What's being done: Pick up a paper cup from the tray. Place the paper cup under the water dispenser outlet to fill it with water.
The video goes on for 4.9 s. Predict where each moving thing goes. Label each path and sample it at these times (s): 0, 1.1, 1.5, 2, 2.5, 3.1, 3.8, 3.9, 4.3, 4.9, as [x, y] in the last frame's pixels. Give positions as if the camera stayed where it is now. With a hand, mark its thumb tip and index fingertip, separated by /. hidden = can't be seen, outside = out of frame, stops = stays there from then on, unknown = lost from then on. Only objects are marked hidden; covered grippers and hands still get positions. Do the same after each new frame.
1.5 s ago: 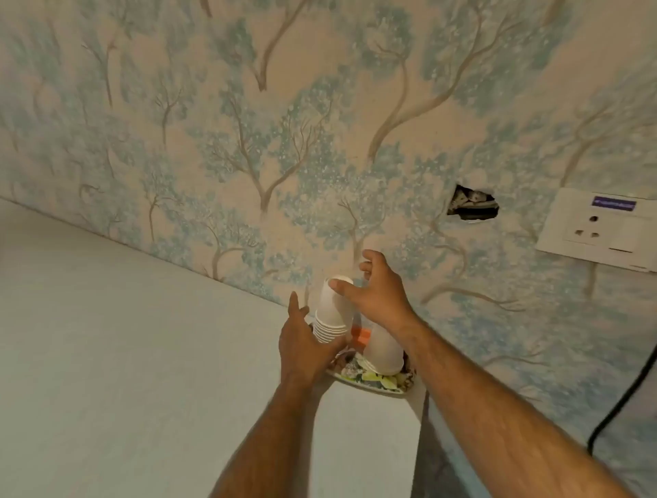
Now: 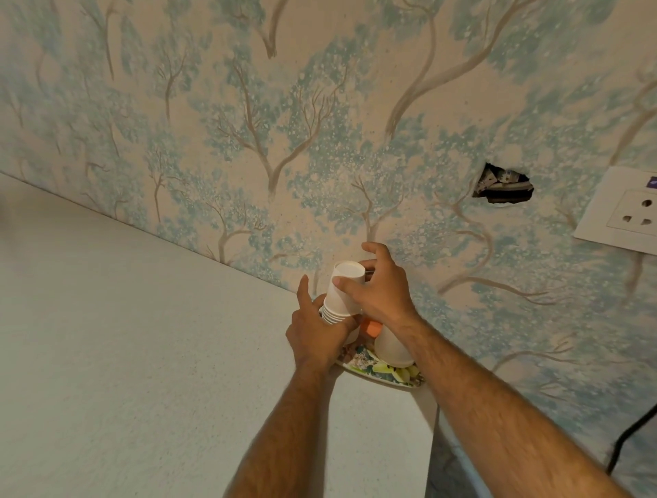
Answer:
white paper cup: [345, 287] [343, 291] [354, 262] [401, 241] [444, 348] outside outside outside outside outside
left hand: [362, 306]/[305, 276] [361, 311]/[312, 278] [365, 310]/[311, 274] [367, 304]/[310, 270] [508, 354]/[434, 277] unknown
right hand: [333, 277]/[362, 244] [337, 275]/[349, 276] [349, 243]/[363, 247] [426, 230]/[427, 243] [478, 366]/[466, 356] outside outside outside outside outside

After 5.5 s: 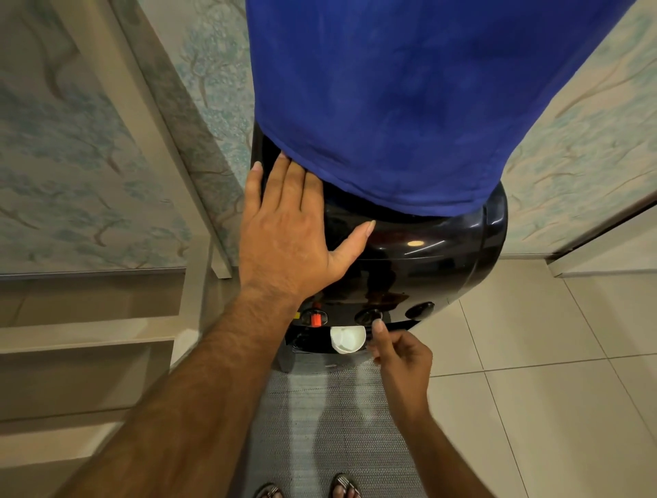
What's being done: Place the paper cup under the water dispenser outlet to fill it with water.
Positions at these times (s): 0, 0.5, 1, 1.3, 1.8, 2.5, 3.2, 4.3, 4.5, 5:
right hand: [379, 325]/[373, 350] [371, 310]/[368, 336] [372, 310]/[370, 335] [374, 310]/[370, 335] [374, 309]/[371, 335] [374, 309]/[370, 335] [375, 310]/[369, 334] [379, 326]/[377, 350] [353, 350]/[378, 335] [320, 353]/[349, 332]

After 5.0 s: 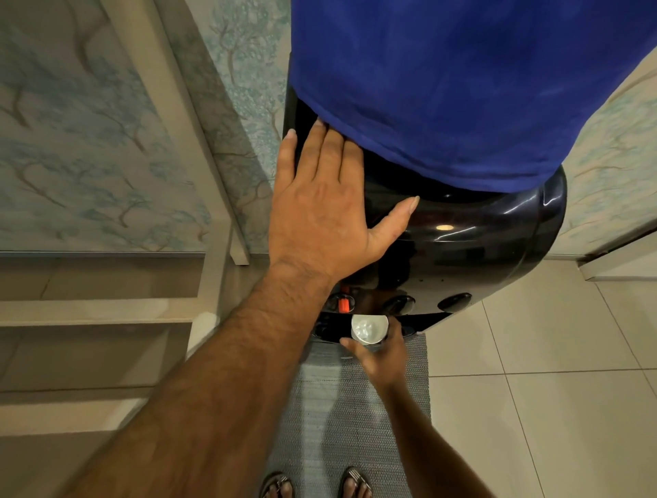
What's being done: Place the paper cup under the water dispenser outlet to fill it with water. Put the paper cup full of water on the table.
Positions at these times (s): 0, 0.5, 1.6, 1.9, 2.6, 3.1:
white paper cup: [370, 330] [371, 331] [436, 254] hidden hidden hidden
left hand: [406, 191]/[341, 134] [405, 193]/[344, 136] [284, 103]/outside outside unknown
right hand: [342, 342]/[372, 322] [350, 342]/[376, 321] [329, 322]/[432, 190] unknown

